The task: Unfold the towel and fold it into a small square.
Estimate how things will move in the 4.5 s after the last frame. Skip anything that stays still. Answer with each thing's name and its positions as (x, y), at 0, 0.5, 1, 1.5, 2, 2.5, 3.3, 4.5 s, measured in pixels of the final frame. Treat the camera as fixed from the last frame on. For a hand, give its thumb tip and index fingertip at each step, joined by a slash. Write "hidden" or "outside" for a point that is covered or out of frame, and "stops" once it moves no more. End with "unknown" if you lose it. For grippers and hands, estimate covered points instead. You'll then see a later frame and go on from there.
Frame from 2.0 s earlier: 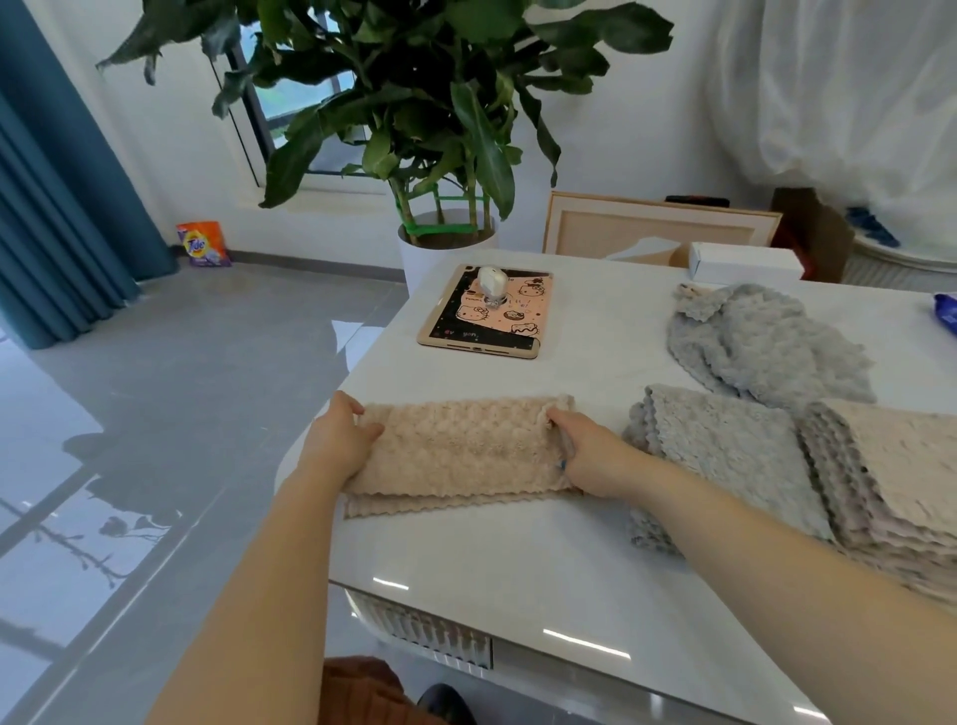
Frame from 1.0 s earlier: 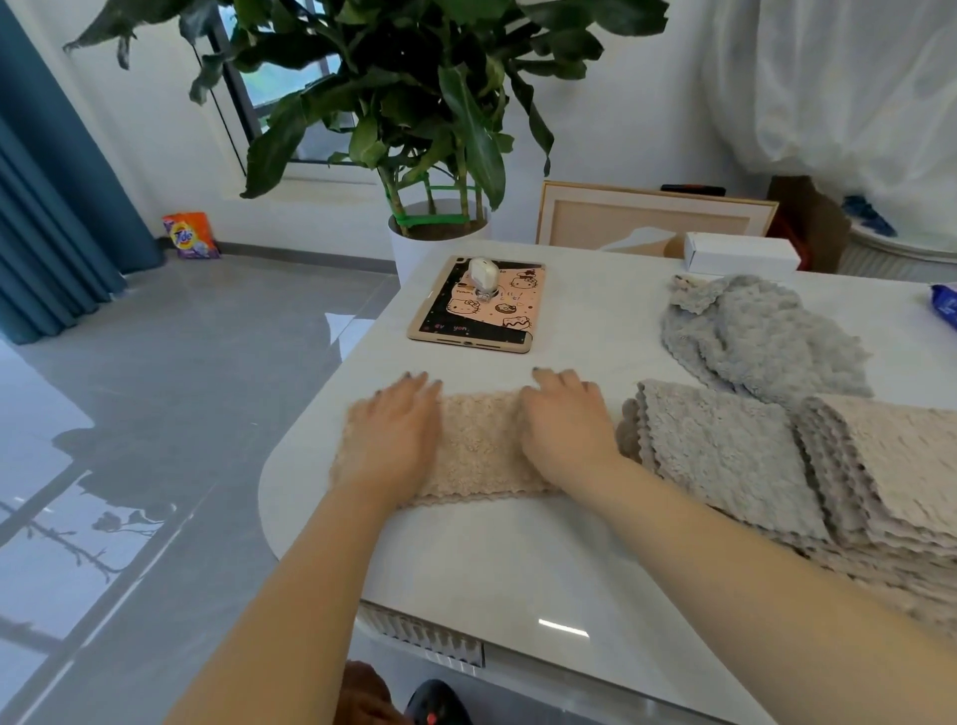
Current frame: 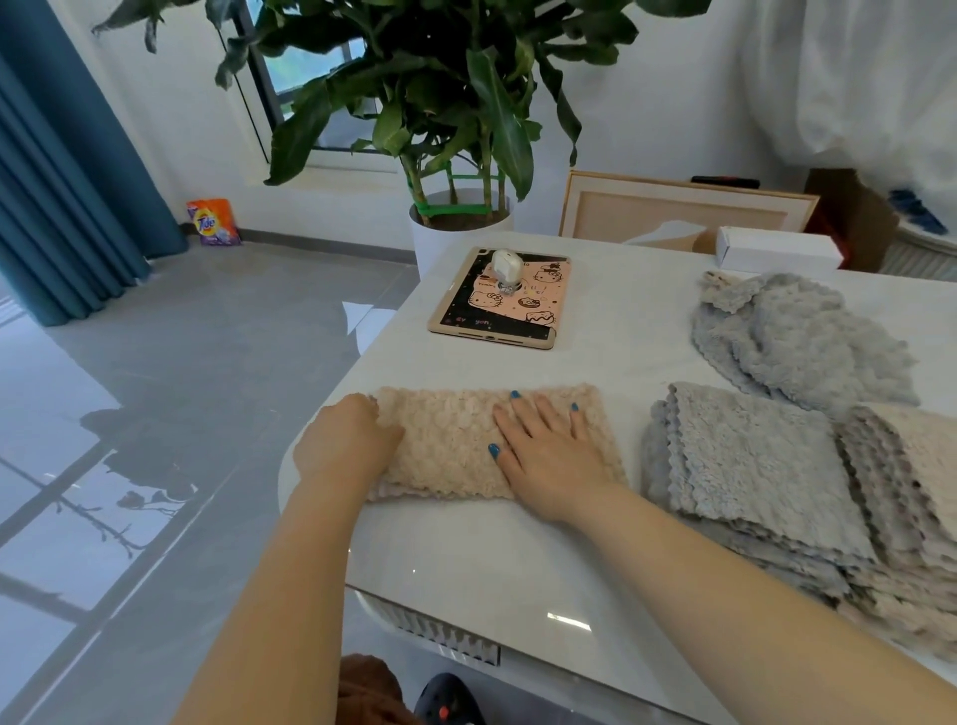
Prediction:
beige textured towel: (471, 442) (480, 444) (552, 435) (545, 432) (665, 362) outside (949, 355) (720, 371)
left hand: (386, 427)/(367, 434) (400, 445)/(366, 453) (588, 379)/(570, 383) (518, 403)/(494, 435) (661, 329)/(679, 329) outside (902, 325)/(937, 338) (680, 376)/(685, 362)
right hand: (501, 439)/(499, 398) (502, 466)/(477, 434) (635, 392)/(581, 417) (601, 444)/(594, 431) (684, 373)/(636, 376) outside outside (829, 392)/(844, 350)

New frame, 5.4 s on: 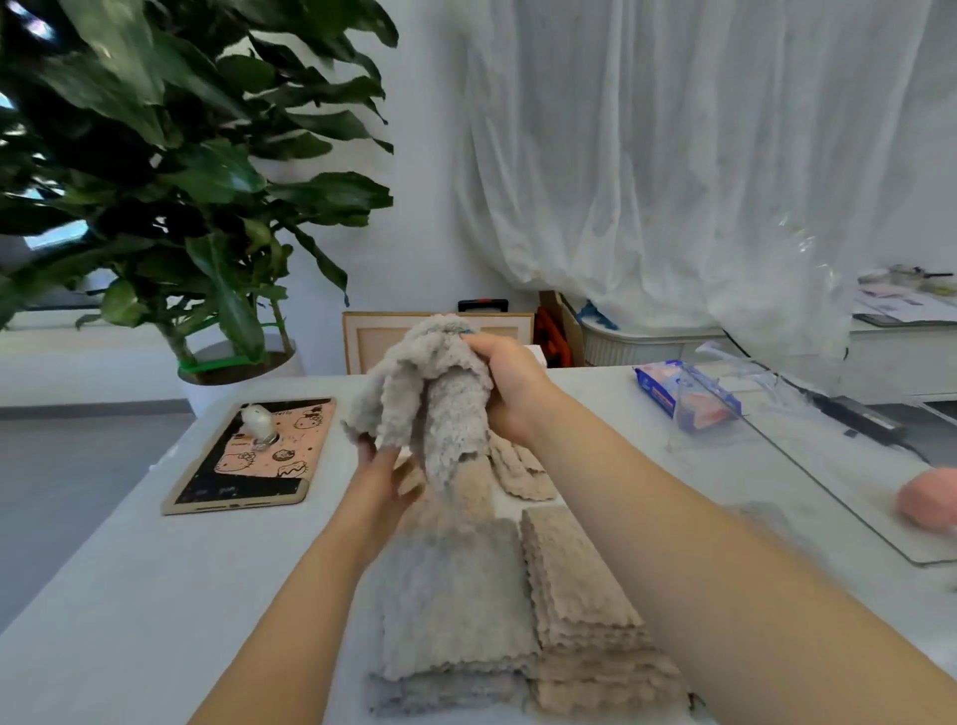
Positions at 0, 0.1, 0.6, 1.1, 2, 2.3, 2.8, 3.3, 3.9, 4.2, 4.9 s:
gray textured towel: (426, 396) (373, 441) (260, 625) (258, 599) (232, 585) (196, 581) (211, 644) (196, 651) (197, 652) (209, 647) (210, 648)
left hand: (403, 414)/(403, 411) (316, 414)/(329, 411) (232, 621)/(217, 567) (127, 567)/(134, 562) (60, 585)/(65, 566) (27, 618)/(4, 644) (54, 661)/outside outside/(38, 673) (80, 676)/(14, 657) (171, 629)/(156, 583) (137, 682)/outside
right hand: (455, 353)/(435, 352) (427, 402)/(403, 402) (296, 620)/(319, 576) (346, 520)/(338, 523) (329, 489)/(340, 507) (305, 468)/(318, 489) (317, 563)/(324, 559) (295, 601)/(310, 557) (323, 608)/(307, 567) (241, 596)/(231, 565) (257, 617)/(306, 557)

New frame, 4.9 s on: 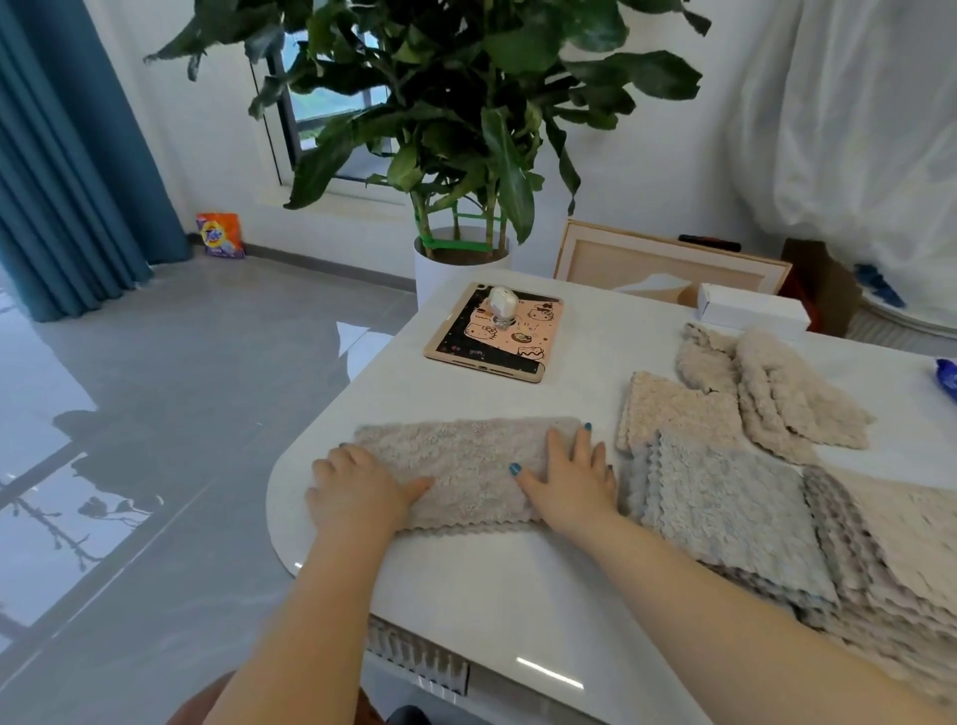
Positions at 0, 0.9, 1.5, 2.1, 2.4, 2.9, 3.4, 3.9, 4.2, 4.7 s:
gray textured towel: (471, 472) (551, 464) (547, 450) (642, 412) (719, 400) (756, 435) (703, 412) (693, 419) (707, 406) (707, 406)
left hand: (432, 473)/(344, 444) (533, 379)/(528, 380) (533, 426)/(513, 430) (610, 416)/(625, 394) (748, 399)/(710, 359) (727, 369)/(708, 397) (659, 386)/(624, 368) (650, 405)/(642, 379) (662, 367)/(660, 358) (726, 428)/(706, 394)
right hand: (519, 463)/(554, 431) (585, 420)/(581, 455) (586, 457)/(587, 449) (622, 400)/(581, 399) (703, 363)/(724, 370) (793, 392)/(790, 398) (727, 423)/(729, 384) (719, 427)/(714, 397) (774, 417)/(759, 405) (860, 350)/(846, 332)

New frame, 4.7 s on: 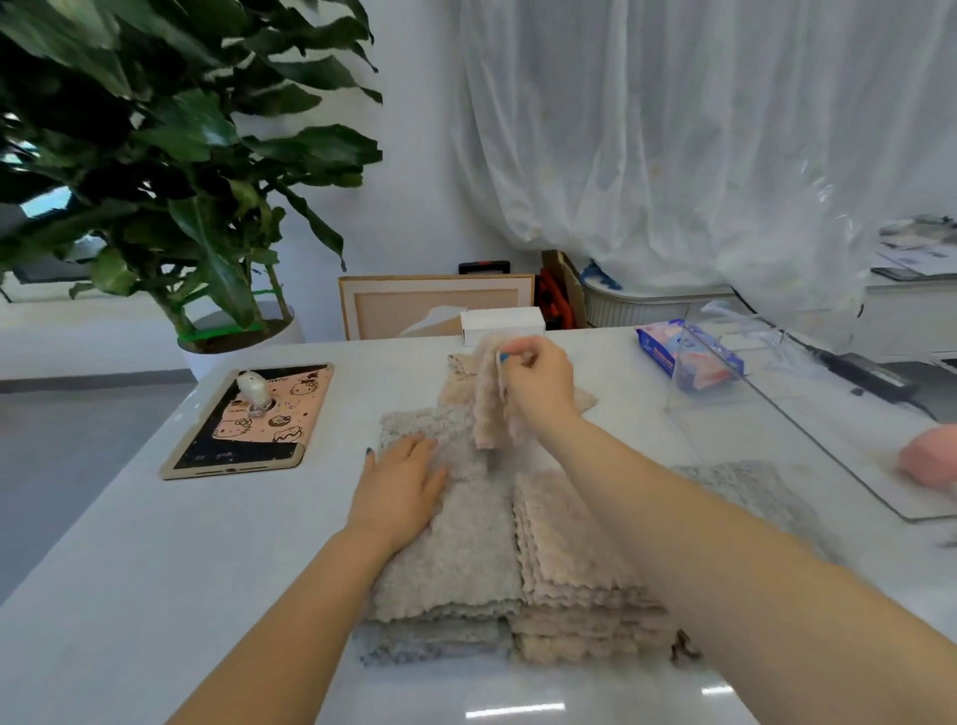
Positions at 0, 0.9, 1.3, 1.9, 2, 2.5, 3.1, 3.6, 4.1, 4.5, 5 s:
beige textured towel: (499, 396) (255, 572) (261, 594) (255, 550) (242, 532) (223, 592) (226, 619) (240, 615) (230, 609) (218, 626) (173, 648)
left hand: (444, 462)/(431, 432) (207, 490)/(233, 517) (246, 530)/(264, 505) (77, 484)/(112, 480) (61, 475)/(96, 463) (64, 539)/(95, 557) (65, 615)/(51, 631) (90, 602)/(75, 600) (95, 623)/(63, 629) (76, 636)/outside (195, 552)/(235, 592)
right hand: (514, 364)/(499, 353) (307, 486)/(330, 436) (313, 485)/(288, 473) (367, 451)/(357, 463) (358, 445)/(338, 446) (301, 575)/(297, 572) (317, 565)/(339, 540) (339, 572)/(356, 525) (321, 567)/(342, 534) (305, 566)/(371, 507) (253, 644)/(192, 612)

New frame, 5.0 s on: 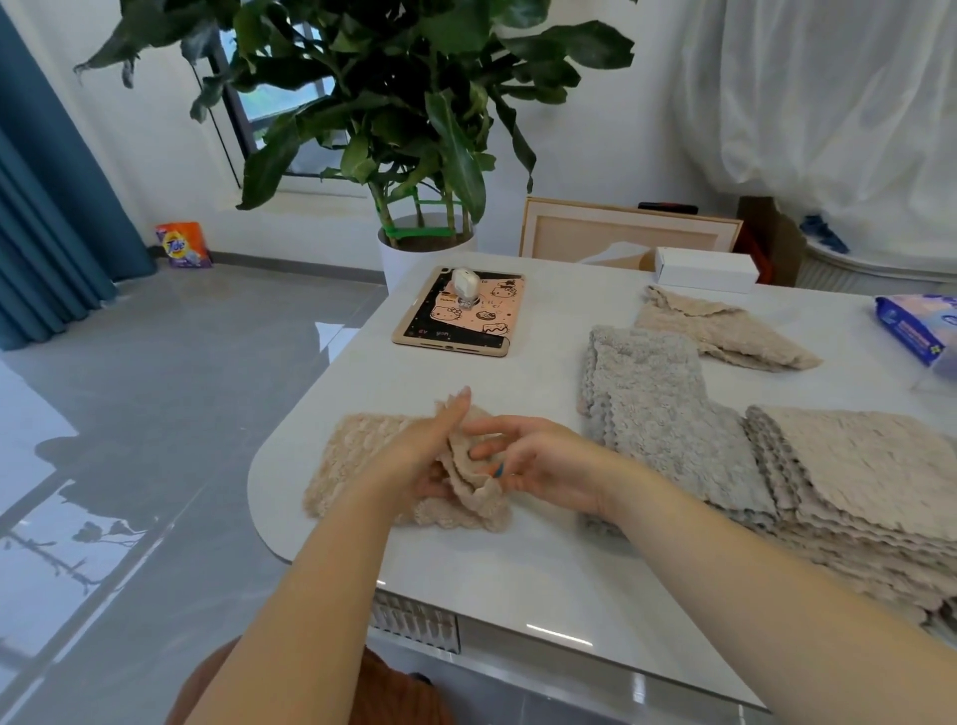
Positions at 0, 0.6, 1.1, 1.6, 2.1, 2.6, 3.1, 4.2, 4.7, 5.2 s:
beige textured towel: (426, 468) (464, 455) (438, 459) (440, 458) (579, 336) (653, 366) stops
beige textured towel: (721, 329) (721, 329) (721, 329) (721, 329) (721, 329) (721, 329) (721, 329) (721, 329) (721, 329) (738, 308)
left hand: (476, 392)/(486, 437) (454, 429)/(470, 427) (404, 430)/(372, 414) (417, 440)/(377, 455) (547, 323)/(511, 315) (622, 359)/(615, 333) (611, 343)/(612, 313) (712, 323)/(704, 326) (681, 361)/(676, 355) (771, 253)/(792, 238)
right hand: (507, 479)/(463, 440) (541, 414)/(539, 417) (458, 471)/(454, 421) (471, 455)/(475, 426) (631, 332)/(643, 286) (694, 391)/(678, 352) (686, 378)/(682, 334) (785, 386)/(772, 380) (766, 389)/(758, 370) (792, 332)/(810, 305)

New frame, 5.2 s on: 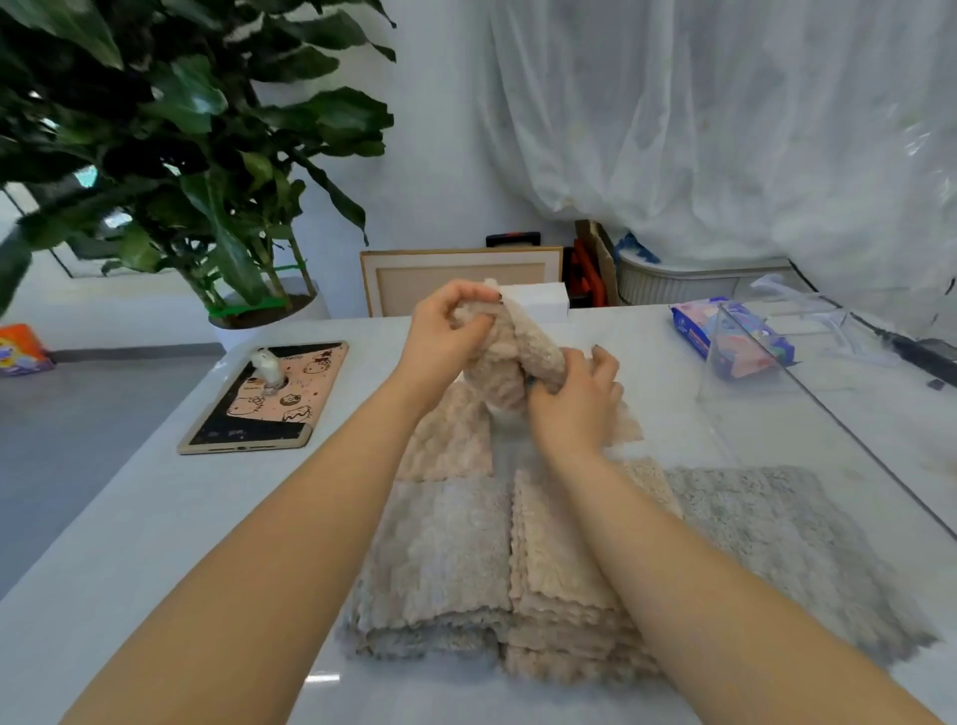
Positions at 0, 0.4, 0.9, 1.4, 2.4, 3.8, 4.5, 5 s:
beige textured towel: (516, 356) (383, 376) (235, 530) (221, 550) (226, 541) (221, 551) stops
left hand: (486, 316)/(497, 301) (335, 415)/(350, 372) (129, 630)/(174, 547) (63, 694)/(108, 639) (99, 571)/(78, 596) (54, 608)/(78, 572) (48, 651)/(79, 605) (185, 557)/(180, 518)
right hand: (544, 382)/(560, 350) (432, 363)/(398, 340) (288, 575)/(278, 548) (319, 534)/(281, 537) (313, 504)/(310, 507) (309, 523)/(308, 487) (322, 534)/(305, 515) (256, 545)/(249, 532)

